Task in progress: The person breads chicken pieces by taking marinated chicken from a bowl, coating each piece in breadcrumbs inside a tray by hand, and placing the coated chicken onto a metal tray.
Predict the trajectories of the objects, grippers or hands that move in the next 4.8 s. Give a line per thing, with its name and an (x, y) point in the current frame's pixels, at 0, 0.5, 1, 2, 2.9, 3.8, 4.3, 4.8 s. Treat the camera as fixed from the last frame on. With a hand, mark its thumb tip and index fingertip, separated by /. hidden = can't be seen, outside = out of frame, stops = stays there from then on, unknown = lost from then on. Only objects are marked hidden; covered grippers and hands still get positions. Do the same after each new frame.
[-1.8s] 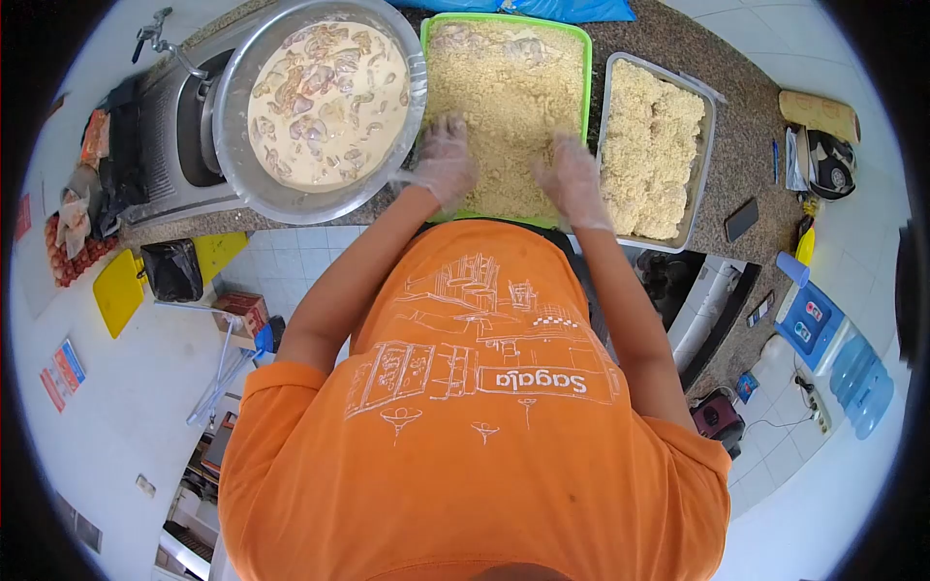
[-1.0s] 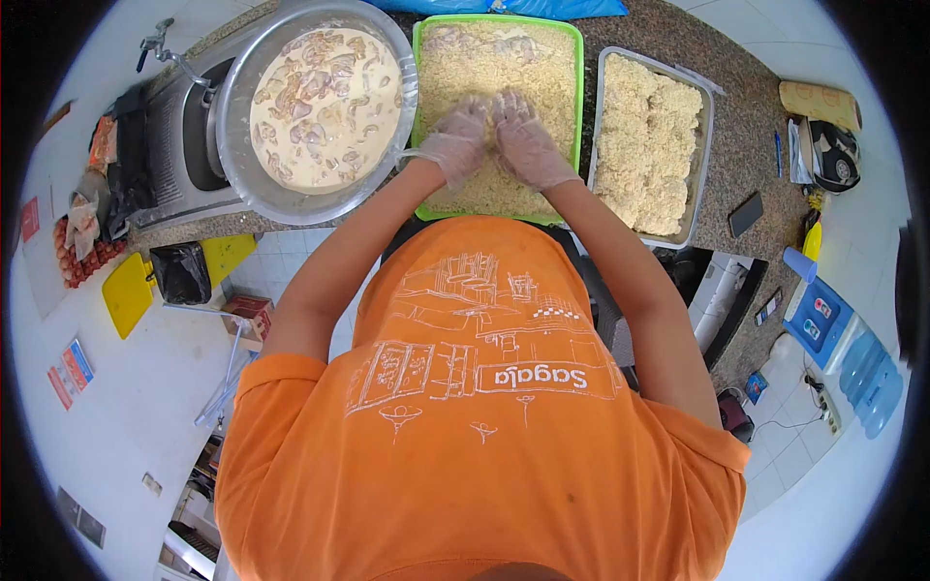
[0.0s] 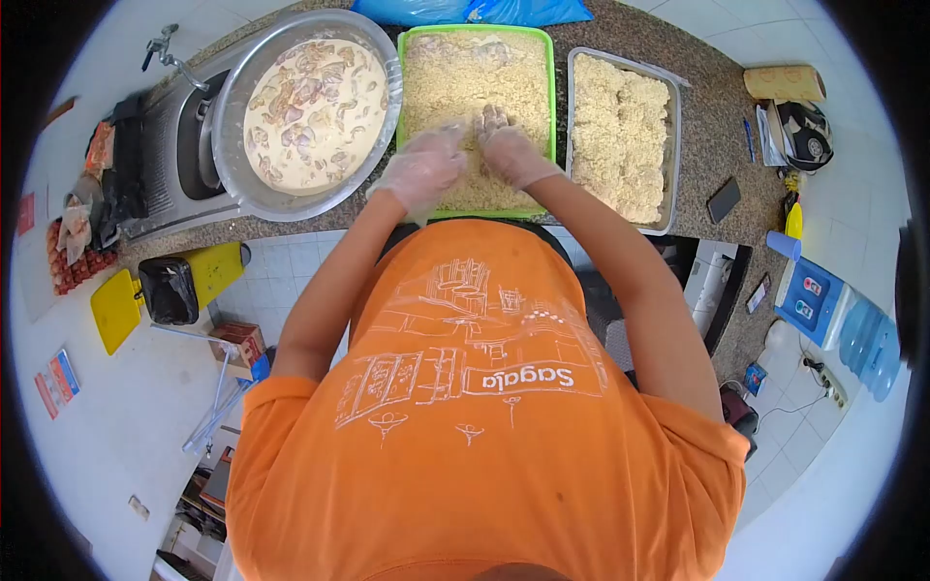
breaded chicken piece: (474, 138) (506, 118) (620, 97) hidden hidden hidden hidden hidden
breaded chicken piece: (494, 52) (494, 52) (494, 52) (494, 52) (494, 52) hidden hidden (495, 117)
left hand: (460, 163)/(460, 138) (415, 194)/(415, 169) (439, 192)/(429, 176) (470, 155)/(462, 126) (444, 179)/(440, 160) (475, 160)/(457, 152) (467, 118)/(439, 86) (465, 156)/(460, 137)
right hand: (488, 133)/(485, 122) (514, 124)/(512, 110) (612, 110)/(603, 88) (476, 150)/(477, 123) (490, 159)/(499, 130) (479, 149)/(487, 120) (464, 85)/(476, 48) (492, 128)/(488, 113)

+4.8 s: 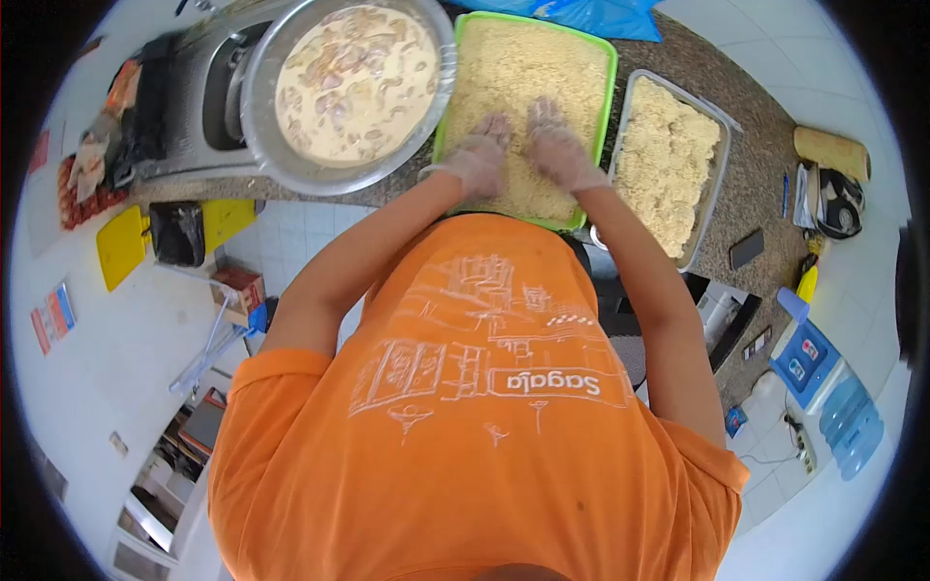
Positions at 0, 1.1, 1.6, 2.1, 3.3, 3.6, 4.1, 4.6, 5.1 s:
breaded chicken piece: (543, 123) (635, 164) (658, 121) hidden hidden hidden hidden hidden hidden
clump of battered breadcrumbs: hidden (515, 151) (510, 177) (625, 151) hidden hidden hidden (449, 197) (423, 207)
left hand: (506, 159)/(505, 138) (516, 171)/(503, 139) (518, 193)/(509, 165) (639, 172)/(630, 134) (493, 173)/(489, 161) (525, 169)/(525, 159) (474, 181)/(480, 176) (451, 185)/(460, 176) (425, 192)/(441, 193)
right hand: (539, 135)/(538, 118) (660, 142)/(643, 136) (658, 132)/(654, 110) (618, 176)/(605, 145) (582, 181)/(572, 167) (557, 180)/(544, 169) (547, 208)/(546, 190) (531, 184)/(532, 174) (519, 134)/(520, 118)

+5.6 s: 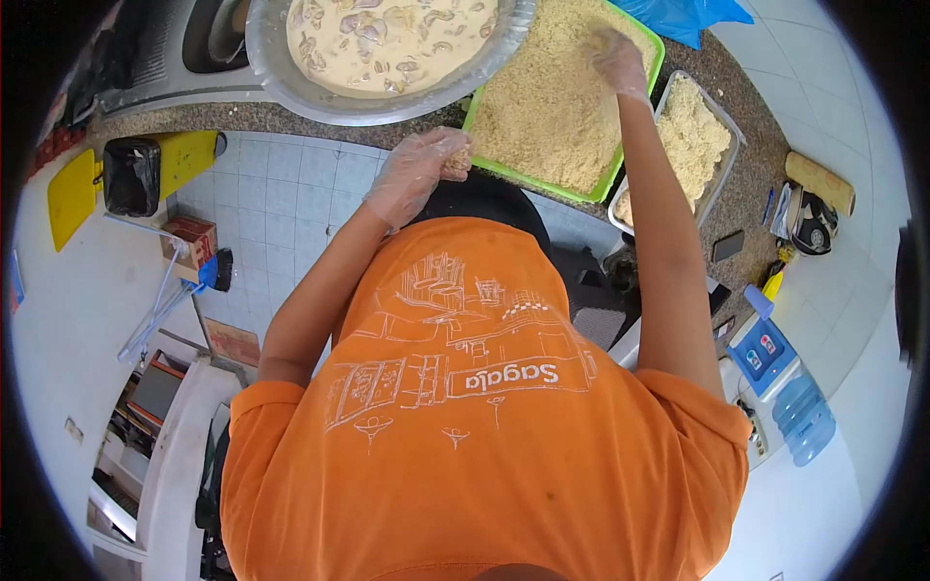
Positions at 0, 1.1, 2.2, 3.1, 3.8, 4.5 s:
clump of battered breadcrumbs: (455, 163) (569, 118) (100, 190) hidden hidden hidden
left hand: (465, 141)/(476, 147) (563, 90)/(569, 84) (103, 193)/(112, 188) (495, 179)/(499, 178) (489, 170)/(499, 165) (388, 103)/(383, 91)
right hand: (581, 50)/(583, 35) (587, 126)/(567, 108) (563, 139)/(570, 124) (583, 206)/(580, 203) (582, 188)/(580, 183) (625, 45)/(624, 38)

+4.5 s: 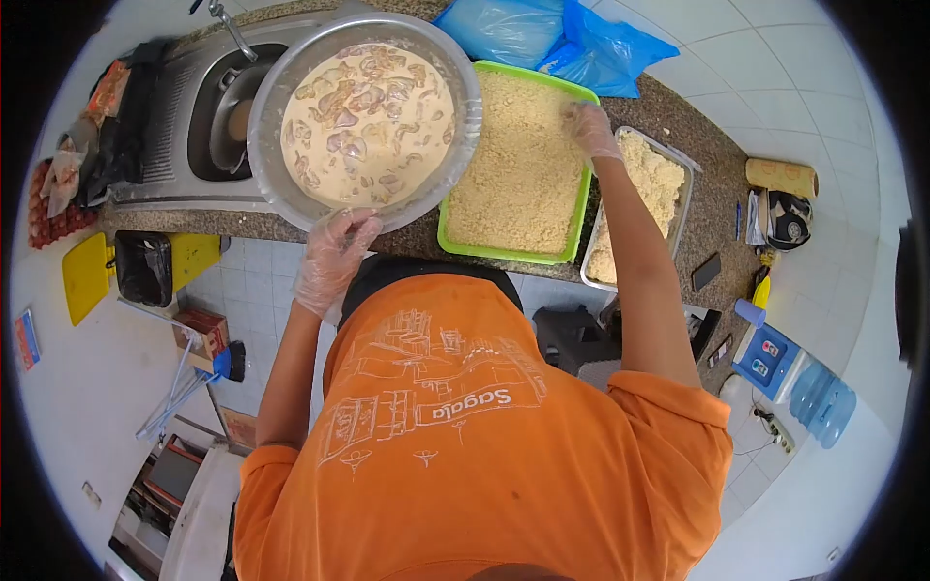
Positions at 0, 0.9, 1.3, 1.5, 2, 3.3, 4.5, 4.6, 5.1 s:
small clump of breadcrumbs: hidden (486, 190) (208, 274) (142, 308) hidden hidden hidden hidden hidden
marinated chicken piece: hidden hidden hidden hidden hidden (439, 119) (525, 110) (532, 110) hidden
left hand: (377, 227)/(372, 216) (481, 165)/(487, 178) (238, 271)/(241, 276) (137, 320)/(146, 292) (261, 266)/(267, 260) (338, 309)/(342, 308) (329, 300)/(332, 301) (334, 306)/(337, 309) (329, 320)/(337, 324)
right hand: (569, 119)/(567, 112) (561, 177)/(558, 158) (546, 190)/(545, 183) (494, 158)/(495, 147) (370, 96)/(374, 91) (439, 121)/(440, 117) (468, 98)/(466, 94) (425, 117)/(420, 111) (429, 113)/(434, 108)

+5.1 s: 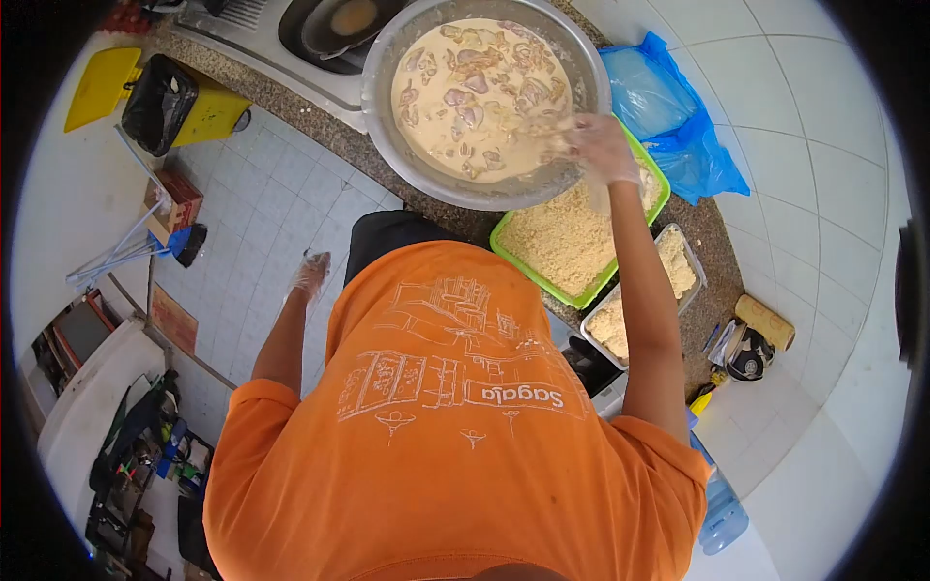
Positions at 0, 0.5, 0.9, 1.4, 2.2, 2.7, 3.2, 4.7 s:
marinated chicken piece: (549, 134) (645, 190) (641, 188) (635, 186) hidden hidden hidden hidden
marinated chicken piece: hidden hidden hidden (492, 151) (625, 209) (617, 211) hidden hidden
marinated chicken piece: hidden hidden hidden hidden hidden (475, 161) (586, 201) hidden
left hand: (327, 254)/(330, 260) (349, 232)/(347, 231) (340, 246)/(341, 248) (325, 245)/(326, 245) (354, 237)/(355, 240) (335, 253)/(338, 255) (339, 241)/(344, 245) (329, 235)/(333, 239)
right hand: (567, 133)/(569, 129) (662, 192)/(656, 187) (629, 168)/(629, 161) (498, 157)/(498, 156) (636, 202)/(637, 193) (475, 161)/(481, 157) (602, 207)/(596, 203) (517, 170)/(518, 162)

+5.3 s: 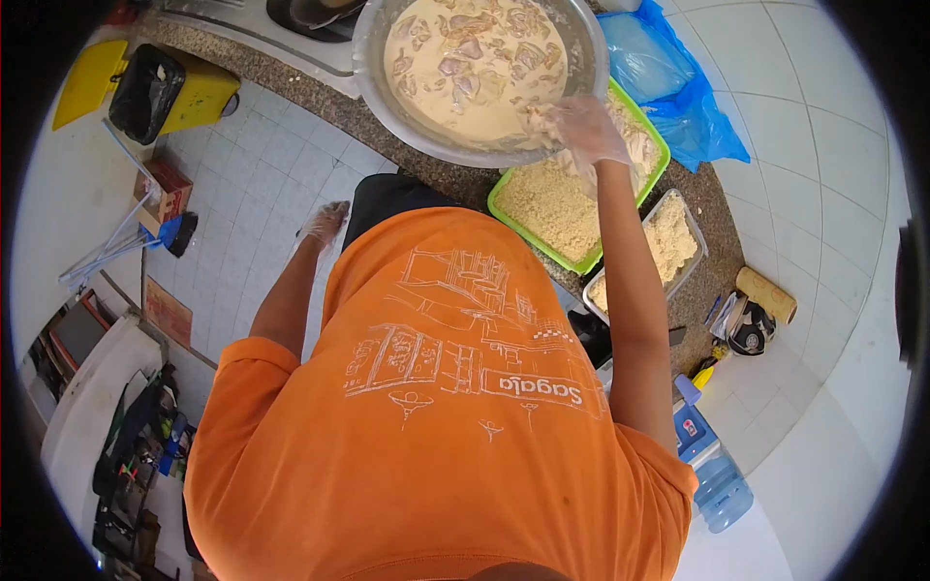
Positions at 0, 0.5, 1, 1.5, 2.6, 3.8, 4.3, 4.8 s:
marinated chicken piece: hidden hidden (489, 125) (481, 119) (545, 116) hidden hidden hidden
marinated chicken piece: hidden hidden hidden hidden hidden (451, 77) (503, 104) (500, 106)
left hand: (347, 203)/(348, 207) (332, 233)/(330, 233) (324, 210)/(330, 218) (326, 212)/(331, 215) (335, 214)/(335, 219) (322, 223)/(326, 229) (335, 205)/(337, 207) (332, 218)/(334, 222)
right hand: (549, 122)/(547, 115) (495, 112)/(502, 100) (498, 122)/(498, 104) (486, 124)/(491, 102) (549, 122)/(552, 102) (443, 81)/(459, 71) (494, 109)/(504, 93) (502, 112)/(511, 91)

